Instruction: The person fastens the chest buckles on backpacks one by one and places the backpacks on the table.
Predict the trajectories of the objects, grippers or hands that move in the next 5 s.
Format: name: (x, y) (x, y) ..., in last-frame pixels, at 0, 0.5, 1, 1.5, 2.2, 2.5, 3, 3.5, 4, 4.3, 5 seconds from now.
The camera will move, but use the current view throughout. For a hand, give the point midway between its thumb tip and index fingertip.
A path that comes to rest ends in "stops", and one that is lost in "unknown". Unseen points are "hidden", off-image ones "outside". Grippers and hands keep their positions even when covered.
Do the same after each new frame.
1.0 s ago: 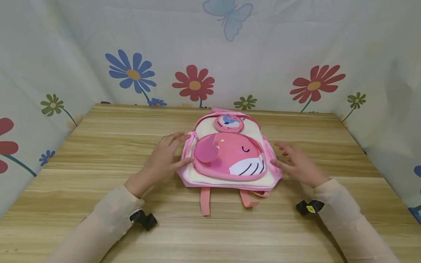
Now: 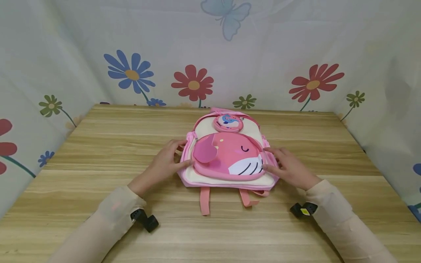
pink whale backpack: (229, 151) (229, 152) (229, 151) (226, 150) (222, 147) (218, 146) (214, 144) (209, 142) (207, 138) (209, 136) (213, 136)
left hand: (189, 150) (190, 150) (189, 149) (187, 145) (184, 132) (183, 122) (187, 112) (194, 103) (201, 102) (202, 97) (214, 105)
right hand: (258, 157) (257, 157) (257, 159) (254, 158) (249, 158) (246, 158) (239, 160) (232, 161) (226, 160) stops

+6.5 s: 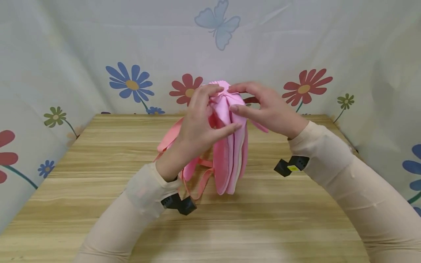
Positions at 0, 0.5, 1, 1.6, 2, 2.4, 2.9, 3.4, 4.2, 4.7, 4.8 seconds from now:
pink whale backpack: (226, 137) (226, 137) (227, 135) (230, 137) (231, 137) (235, 135) (244, 135) (251, 138) (246, 144) (242, 149) (241, 150)
left hand: (227, 108) (224, 109) (207, 117) (189, 130) (191, 140) (209, 152) (223, 160) (229, 164) (228, 170) (225, 173) (224, 174)
right hand: (224, 101) (224, 101) (226, 101) (229, 104) (231, 104) (239, 101) (256, 105) (268, 111) (276, 131) (276, 143) (276, 146)

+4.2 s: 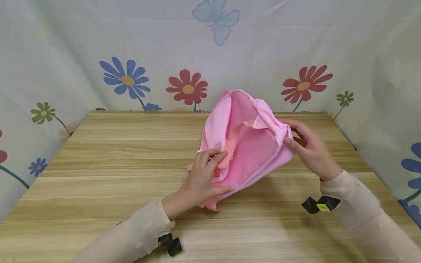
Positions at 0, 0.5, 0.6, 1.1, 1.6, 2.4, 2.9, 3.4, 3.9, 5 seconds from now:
pink whale backpack: (243, 144) (239, 148) (238, 149) (231, 154) (231, 155) stops
left hand: (225, 169) (222, 172) (221, 173) (221, 176) (221, 176) (220, 171) (209, 158) (203, 157) stops
right hand: (274, 131) (274, 142) (274, 146) (270, 159) (269, 164) (268, 163) (268, 149) (239, 144) (208, 152) (206, 155)

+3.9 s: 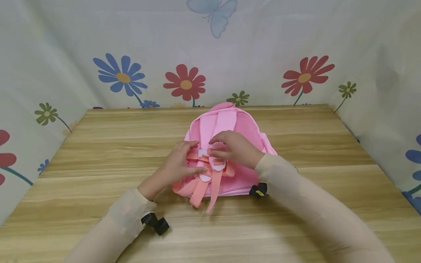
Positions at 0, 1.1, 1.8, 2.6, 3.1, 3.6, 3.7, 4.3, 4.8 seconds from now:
left hand: (200, 155) (200, 156) (214, 158) (215, 162) (212, 158) (213, 156) (213, 156) (214, 157) (214, 160)
right hand: (207, 150) (205, 152) (219, 151) (227, 157) stops

